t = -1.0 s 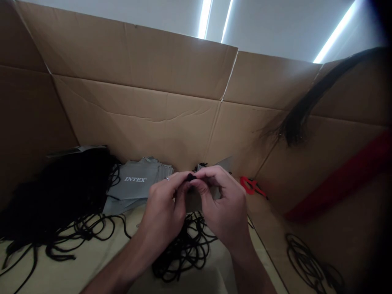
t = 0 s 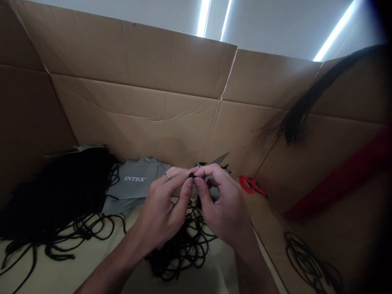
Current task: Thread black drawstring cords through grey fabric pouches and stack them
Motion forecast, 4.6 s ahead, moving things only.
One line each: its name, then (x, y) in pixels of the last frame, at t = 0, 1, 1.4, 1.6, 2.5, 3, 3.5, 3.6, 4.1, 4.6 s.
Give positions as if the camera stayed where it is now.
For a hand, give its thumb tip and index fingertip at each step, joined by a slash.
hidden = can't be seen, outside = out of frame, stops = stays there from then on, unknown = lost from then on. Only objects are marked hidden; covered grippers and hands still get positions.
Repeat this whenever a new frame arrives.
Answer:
grey INTEX fabric pouch: (207, 171) (195, 188) (189, 191) (187, 193) (187, 194) (187, 196) (198, 221) (200, 223) (196, 236) (199, 238)
knotted black drawstring: (193, 176) (193, 176) (196, 180) (194, 179) (195, 181) (196, 181) (195, 189) (195, 189) (195, 184) (192, 185)
left hand: (194, 182)/(207, 177) (188, 179)/(197, 173) (184, 179)/(190, 181) (185, 179)/(191, 180) (187, 180)/(193, 181) (188, 182)/(192, 185) (198, 196)/(201, 191) (197, 198)/(202, 193) (194, 185)/(192, 185) (195, 187)/(195, 185)
right hand: (197, 177)/(195, 180) (196, 177)/(197, 178) (206, 174)/(206, 183) (195, 183)/(197, 179) (200, 180)/(201, 184) (206, 177)/(205, 185) (204, 183)/(201, 190) (205, 184)/(202, 191) (202, 181)/(199, 179) (199, 184)/(198, 188)

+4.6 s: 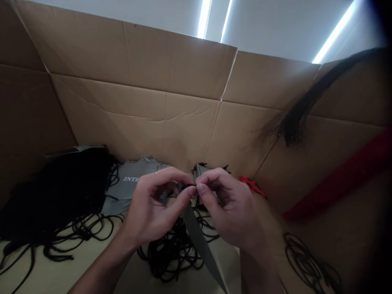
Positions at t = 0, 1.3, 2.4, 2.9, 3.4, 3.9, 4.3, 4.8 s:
grey INTEX fabric pouch: (199, 238) (193, 223) (187, 230) (183, 237) (183, 245) (178, 244) (183, 245) (182, 239)
knotted black drawstring: (192, 186) (196, 184) (194, 194) (195, 195) (195, 198) (197, 189) (199, 190) (202, 192)
left hand: (195, 188)/(195, 186) (192, 188)/(193, 194) (188, 190)/(192, 199) (193, 190)/(189, 199) (199, 195)/(192, 208) (191, 187)/(187, 197) (193, 188)/(190, 198) (191, 189)/(190, 200)
right hand: (199, 185)/(198, 189) (213, 177)/(201, 185) (188, 196)/(197, 197) (186, 206)/(196, 197) (199, 205)/(198, 198) (204, 194)/(206, 180) (209, 180)/(205, 191) (209, 180)/(209, 190)

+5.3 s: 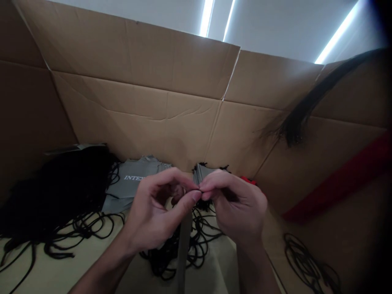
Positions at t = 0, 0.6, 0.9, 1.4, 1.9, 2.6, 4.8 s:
grey INTEX fabric pouch: (184, 243) (170, 262) (174, 254) (189, 241) (193, 200) (183, 192) (171, 206)
knotted black drawstring: (200, 191) (194, 201) (192, 178) (179, 168) (156, 179) (202, 177) hidden
left hand: (201, 194)/(199, 194) (199, 211)/(191, 205) (191, 178)/(187, 179) (177, 166)/(175, 159) (182, 188)/(202, 184) (173, 177)/(188, 174) (163, 179)/(168, 170)
right hand: (205, 183)/(202, 194) (194, 189)/(197, 202) (200, 189)/(196, 177) (207, 189)/(209, 193) (203, 190)/(203, 191) (204, 179)/(205, 177) (194, 185)/(194, 196)

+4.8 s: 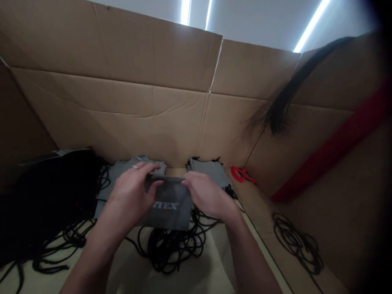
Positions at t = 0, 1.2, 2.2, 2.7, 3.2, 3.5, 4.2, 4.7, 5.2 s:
grey INTEX fabric pouch: (167, 204) (208, 173) stops
black drawstring cord: hidden (180, 200) (184, 200) (183, 200) (179, 200) (170, 193) (172, 184) (181, 181) (175, 176)
long thin metal threading needle: hidden hidden hidden hidden hidden hidden (172, 164) (165, 159) (159, 158)
left hand: (156, 178)/(160, 169) (155, 174)/(156, 166) (184, 213)/(180, 209) (186, 207)/(183, 203) (177, 203)/(173, 203) (174, 188)/(169, 188) (178, 175)/(169, 174) (171, 165)/(164, 168) (170, 159)/(165, 166)
right hand: (187, 181)/(188, 191) (220, 176)/(225, 175) unknown

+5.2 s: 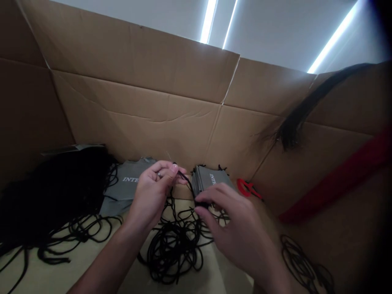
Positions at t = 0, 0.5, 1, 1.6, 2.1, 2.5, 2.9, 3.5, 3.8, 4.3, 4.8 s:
black drawstring cord: (187, 181) (181, 175) (185, 183) (184, 193) (198, 186) (185, 176) (183, 168) (188, 176) stops
long thin metal threading needle: (173, 162) (188, 180) (194, 184) (216, 170) (211, 183) (203, 194) (225, 192) (269, 187) (267, 187) (266, 187) (240, 178)
left hand: (184, 164)/(177, 170) (182, 164)/(172, 168) (188, 173)/(182, 174) (208, 188)/(197, 189) (201, 186)/(211, 175) (193, 178)/(198, 187) (189, 169)/(193, 176) (194, 176)/(197, 181) (193, 177)/(196, 187) (193, 175)/(197, 185) (186, 173)/(190, 175)
right hand: (202, 203)/(198, 200) (195, 188)/(189, 197) (179, 199)/(180, 205) (197, 184)/(188, 181) (199, 181)/(200, 201) (191, 188)/(197, 213) (237, 174)/(219, 191) (275, 183)/(255, 188) (274, 185)/(254, 191) (273, 184)/(253, 191) (243, 182)/(230, 189)

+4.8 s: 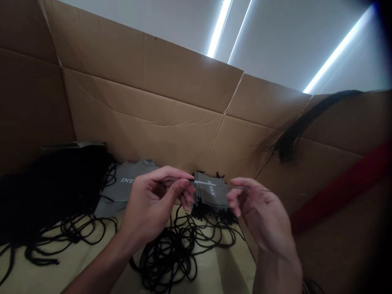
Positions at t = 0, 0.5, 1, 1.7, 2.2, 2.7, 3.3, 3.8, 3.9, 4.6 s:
black drawstring cord: (192, 181) (196, 203) (197, 197) (189, 207) (197, 192) (196, 198) (197, 193) (202, 193) (202, 193) (217, 192)
long thin metal threading needle: (242, 187) (209, 194) (207, 191) (202, 200) (202, 193) (200, 200) (202, 194) (205, 195) (205, 195) (223, 185)
grey INTEX fabric pouch: (126, 182) (126, 182) (126, 182) (126, 182) (126, 182) (126, 182) (126, 182) (129, 181) (130, 181) (196, 175)
left hand: (191, 178)/(195, 180) (195, 192)/(202, 197) (200, 188)/(203, 192) (194, 191)/(198, 202) (199, 191)/(199, 189) (194, 193)/(194, 200) (176, 194)/(180, 185) (152, 194)/(151, 187) (150, 193)/(149, 186) (189, 181)/(183, 184)
right hand: (244, 191)/(231, 197) (199, 195)/(201, 195) (201, 194)/(201, 196) (197, 204)/(200, 206) (196, 195)/(200, 201) (193, 202)/(198, 207) (197, 193)/(198, 193) (201, 191)/(201, 191) (201, 192)/(201, 191) (215, 184)/(215, 188)

